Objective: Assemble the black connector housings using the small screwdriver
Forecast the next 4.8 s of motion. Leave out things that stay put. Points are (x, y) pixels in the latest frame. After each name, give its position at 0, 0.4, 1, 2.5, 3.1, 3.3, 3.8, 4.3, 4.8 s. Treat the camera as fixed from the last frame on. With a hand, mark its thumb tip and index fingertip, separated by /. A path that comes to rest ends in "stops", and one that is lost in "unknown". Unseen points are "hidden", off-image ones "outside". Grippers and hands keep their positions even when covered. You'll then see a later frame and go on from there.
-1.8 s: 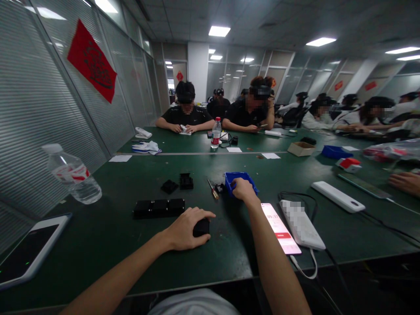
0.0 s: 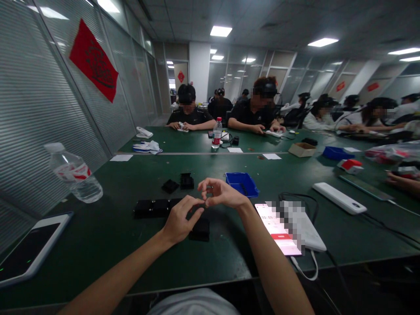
left hand: (202, 208)/(204, 205) (201, 208)/(202, 210) (199, 208)/(199, 211) (205, 236)/(212, 210) (206, 235)/(212, 210) (206, 235)/(213, 211) (206, 236)/(213, 210) (206, 235)/(211, 211) (203, 233)/(211, 211)
right hand: (207, 208)/(205, 192) (205, 210)/(202, 194) (204, 210)/(199, 201) (210, 222)/(206, 212) (209, 221)/(207, 210) (211, 219)/(209, 209) (215, 225)/(210, 212) (214, 224)/(207, 217) (213, 222)/(207, 213)

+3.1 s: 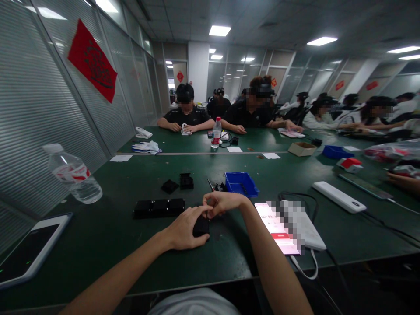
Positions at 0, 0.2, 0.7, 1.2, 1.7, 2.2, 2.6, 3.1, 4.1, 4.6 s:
black connector housing: (201, 227) (201, 226) (200, 227) (200, 226) (199, 224) (197, 219) stops
left hand: (206, 235)/(212, 210) (206, 235)/(213, 211) (206, 236)/(213, 210) (206, 235)/(211, 210) (203, 233)/(210, 211) (200, 226)/(207, 205) (200, 223)/(206, 205) (203, 220)/(205, 203) stops
right hand: (209, 221)/(207, 210) (211, 219)/(208, 209) (215, 225)/(210, 212) (214, 224)/(207, 217) (213, 222)/(207, 213) (212, 218)/(209, 214) (205, 211)/(202, 209) (207, 215)/(205, 209) stops

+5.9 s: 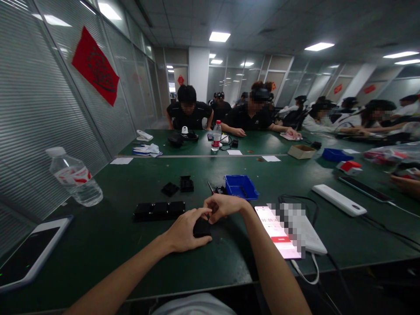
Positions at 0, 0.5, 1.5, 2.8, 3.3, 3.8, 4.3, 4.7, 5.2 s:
small screwdriver: (212, 189) (212, 189) (212, 191) (213, 190) (213, 194) (210, 204) stops
left hand: (208, 237)/(212, 212) (208, 236)/(212, 214) (209, 237)/(210, 224) stops
right hand: (211, 226)/(208, 216) (210, 217)/(208, 210) (218, 198)/(215, 194) (212, 179)/(212, 180) (210, 175)/(211, 186) (208, 185)/(209, 198) (209, 185)/(209, 198) (208, 187)/(209, 199) (212, 200)/(206, 199)

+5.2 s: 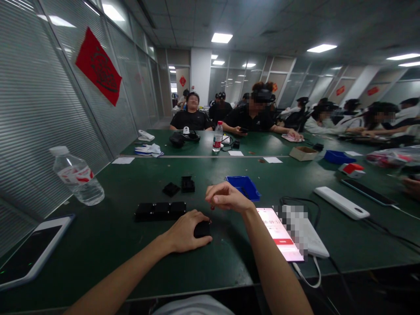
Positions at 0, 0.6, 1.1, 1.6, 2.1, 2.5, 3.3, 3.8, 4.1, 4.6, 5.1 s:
right hand: (214, 200)/(207, 200) (213, 198)/(208, 200) (218, 195)/(208, 197) (214, 197)/(214, 195) (218, 201)/(216, 198) (219, 199)/(212, 199) (214, 205)/(220, 194) (215, 205)/(221, 194) (218, 206)/(221, 196) (220, 201)/(211, 199) (219, 202)/(215, 201)

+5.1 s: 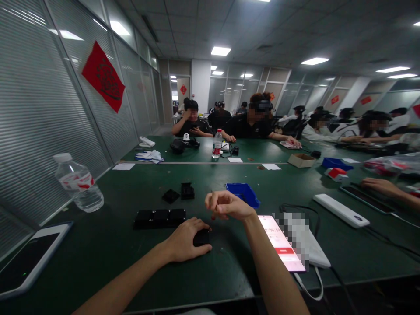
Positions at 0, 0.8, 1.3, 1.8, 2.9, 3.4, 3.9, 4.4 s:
right hand: (218, 209)/(214, 208) (216, 203)/(215, 205) (216, 194)/(211, 199) (216, 205)/(212, 206) (215, 202)/(214, 206) (218, 204)/(209, 203) (217, 201)/(215, 203) (217, 204)/(214, 205)

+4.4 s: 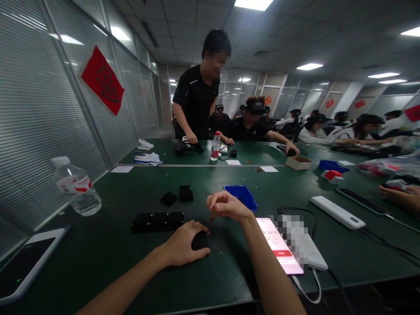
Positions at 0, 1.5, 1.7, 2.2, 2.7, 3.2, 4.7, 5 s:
right hand: (215, 207)/(212, 208) (215, 202)/(209, 195) (215, 201)/(210, 197) (214, 198)/(213, 201) (212, 200)/(207, 202) (214, 199)/(212, 207) (217, 206)/(211, 206) (214, 201)/(213, 206)

